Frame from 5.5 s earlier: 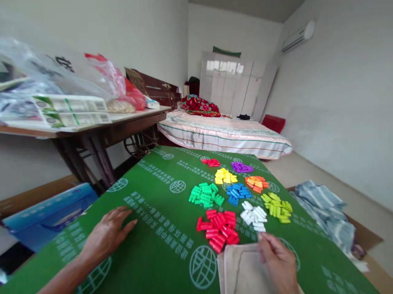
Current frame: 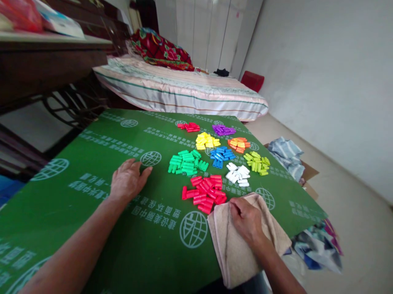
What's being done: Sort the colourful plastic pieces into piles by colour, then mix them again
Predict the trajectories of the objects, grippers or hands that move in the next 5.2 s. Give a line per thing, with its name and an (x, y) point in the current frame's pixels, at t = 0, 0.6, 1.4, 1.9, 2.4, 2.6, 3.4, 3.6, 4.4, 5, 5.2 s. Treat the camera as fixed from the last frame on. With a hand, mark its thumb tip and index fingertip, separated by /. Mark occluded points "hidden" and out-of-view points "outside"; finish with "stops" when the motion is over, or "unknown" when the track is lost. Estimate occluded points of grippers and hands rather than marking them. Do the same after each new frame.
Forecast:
large bunch of red plastic pieces: (206, 192) (206, 192) (202, 190) (201, 188) (194, 188) (190, 184) (191, 187) (191, 187) (191, 187) (168, 199) (159, 204)
bunch of green plastic pieces: (187, 163) (187, 163) (187, 163) (187, 163) (187, 163) (187, 163) (187, 163) (187, 163) (187, 163) (174, 161) (168, 162)
bunch of blue plastic pieces: (222, 156) (222, 156) (222, 156) (222, 156) (222, 156) (222, 156) (222, 156) (222, 156) (212, 158) (190, 160) (180, 165)
bunch of white plastic pieces: (238, 174) (238, 174) (238, 174) (238, 174) (238, 174) (238, 174) (238, 174) (238, 174) (226, 178) (198, 184) (193, 184)
bunch of lime plastic pieces: (257, 163) (257, 163) (257, 163) (257, 163) (257, 163) (257, 163) (254, 164) (250, 163) (231, 157) (195, 160) (188, 161)
left hand: (149, 168)/(140, 164) (148, 165)/(138, 162) (149, 164)/(138, 162) (149, 165)/(138, 163) (147, 166)/(137, 162) (146, 166)/(136, 163) (144, 166)/(135, 163) (143, 166)/(134, 163) (162, 169)/(154, 161) (165, 159)/(159, 153) (163, 157)/(159, 152)
right hand: (234, 204)/(229, 204) (227, 203)/(223, 200) (208, 205)/(206, 198) (199, 214)/(204, 195) (194, 202)/(194, 188) (189, 199)/(187, 186) (266, 158)/(270, 160) unknown

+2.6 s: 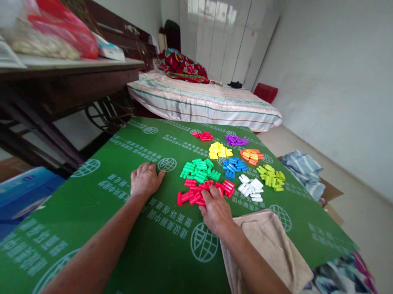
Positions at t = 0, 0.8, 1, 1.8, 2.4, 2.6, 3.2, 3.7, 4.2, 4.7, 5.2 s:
large bunch of red plastic pieces: (203, 192) (203, 195) (203, 195) (203, 195) (184, 205) (178, 209) (178, 209) (178, 209) (178, 209) (187, 208) (166, 201)
bunch of green plastic pieces: (200, 171) (200, 171) (200, 171) (200, 171) (190, 168) (185, 169) (175, 178) (179, 168) (179, 170) (170, 167) (172, 179)
bunch of blue plastic pieces: (234, 167) (234, 167) (234, 167) (226, 167) (205, 168) (196, 172) hidden hidden hidden hidden hidden
bunch of white plastic pieces: (251, 188) (251, 188) (251, 188) (239, 190) (211, 192) (207, 192) (205, 196) (205, 196) (201, 183) (175, 170) (174, 175)
bunch of lime plastic pieces: (271, 177) (269, 177) (265, 175) (245, 168) (210, 168) (204, 169) (187, 173) (190, 173) (190, 173) hidden hidden
left hand: (164, 170)/(156, 167) (163, 171)/(154, 167) (162, 171)/(154, 166) (179, 175)/(171, 166) (182, 165)/(176, 159) (180, 163)/(176, 158) (181, 164)/(180, 162) (180, 184)/(175, 171) (181, 184)/(179, 175) (183, 192)/(187, 183) (166, 165)/(162, 160)
right hand: (202, 207)/(201, 194) (282, 172)/(286, 174) unknown

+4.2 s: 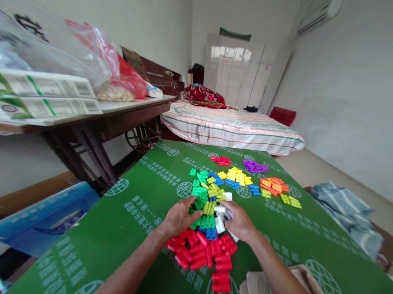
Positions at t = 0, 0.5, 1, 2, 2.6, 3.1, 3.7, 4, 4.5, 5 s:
large bunch of red plastic pieces: (203, 252) (207, 243) (189, 269) stops
bunch of green plastic pieces: (200, 196) (192, 193) (193, 206) hidden hidden hidden hidden hidden hidden hidden
bunch of white plastic pieces: (222, 215) (196, 195) (194, 200) stops
bunch of orange plastic pieces: (274, 185) (274, 185) (269, 183) (236, 196) (236, 196) (236, 196) (232, 212) (234, 216) (236, 222) (236, 222)
bunch of yellow plastic pieces: (237, 176) (237, 176) (237, 176) (220, 176) (213, 181) stops
bunch of purple plastic pieces: (255, 167) (255, 167) (255, 167) (255, 167) (256, 164) (242, 167) (225, 180) (217, 192) (222, 201) (222, 201)
small bunch of red plastic pieces: (221, 161) (221, 161) (221, 161) (221, 161) (221, 161) (221, 161) (221, 161) (221, 161) (212, 160) (210, 180)
left hand: (201, 212)/(199, 201) (204, 222)/(207, 212) (188, 189)/(184, 183) (201, 178)/(197, 173) (201, 178)/(197, 174) (201, 180)/(198, 175) (195, 176)/(192, 173) (193, 175)/(191, 172) (193, 176)/(191, 173) (198, 170)/(196, 173)
right hand: (225, 223)/(216, 204) (195, 202)/(192, 190) (269, 172)/(274, 171) (238, 164)/(242, 165) (235, 162)/(239, 162) (236, 163)/(242, 162) (213, 191)/(217, 183) (199, 202)/(201, 193) (208, 162)/(212, 161) (202, 183)/(208, 181)

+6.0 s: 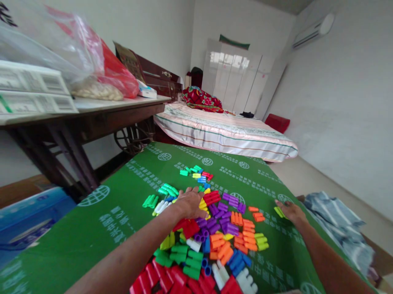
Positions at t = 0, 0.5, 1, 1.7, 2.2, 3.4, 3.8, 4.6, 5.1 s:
large bunch of red plastic pieces: (175, 282) (175, 282) (175, 282) (175, 282) (175, 282) (175, 282) (175, 282) (175, 282) outside
bunch of orange plastic pieces: (236, 237) (236, 237) (238, 242) (224, 233) hidden hidden hidden hidden hidden
bunch of purple plastic pieces: (221, 216) (221, 216) (221, 216) (212, 218) (211, 233) hidden hidden hidden hidden
left hand: (207, 218)/(205, 195) (192, 219)/(198, 201) (191, 224)/(192, 204) (195, 234)/(203, 218) (200, 240)/(205, 231) (158, 209)/(151, 204) (161, 209)/(157, 206) (182, 232)/(190, 214) outside/(181, 277)
right hand: (275, 199)/(278, 199) (225, 206)/(228, 200) (256, 260)/(252, 229) (221, 226)/(217, 205) (195, 207)/(195, 190) (233, 267)/(226, 231) (218, 244)/(210, 222) (198, 209)/(197, 196) outside/(226, 262)

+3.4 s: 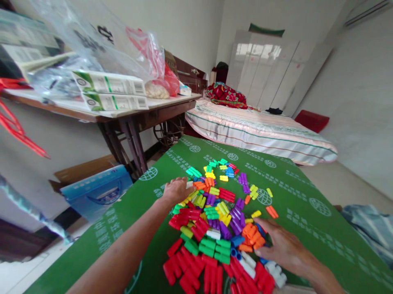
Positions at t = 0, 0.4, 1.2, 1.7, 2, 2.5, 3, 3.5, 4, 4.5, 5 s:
large bunch of red plastic pieces: (200, 271) (200, 271) (200, 271) (217, 278) (225, 262) (230, 260) (227, 262) (213, 263) (206, 256) (200, 267) (200, 267)
left hand: (194, 188)/(188, 183) (196, 188)/(192, 186) (216, 207)/(222, 195) (211, 282)/(217, 240) (224, 266)/(217, 230) (230, 256)/(222, 232) (229, 253)/(226, 233) outside/(201, 261) (203, 257)/(204, 238) (208, 228)/(210, 216) unknown
right hand: (259, 246)/(252, 217) (245, 225)/(237, 206) (228, 193)/(227, 182) (262, 279)/(253, 241) (246, 240)/(239, 221) (237, 225)/(234, 209) (240, 252)/(237, 232) (230, 286)/(234, 241) (234, 232)/(225, 215) (221, 222)/(219, 226) (236, 216)/(232, 215)

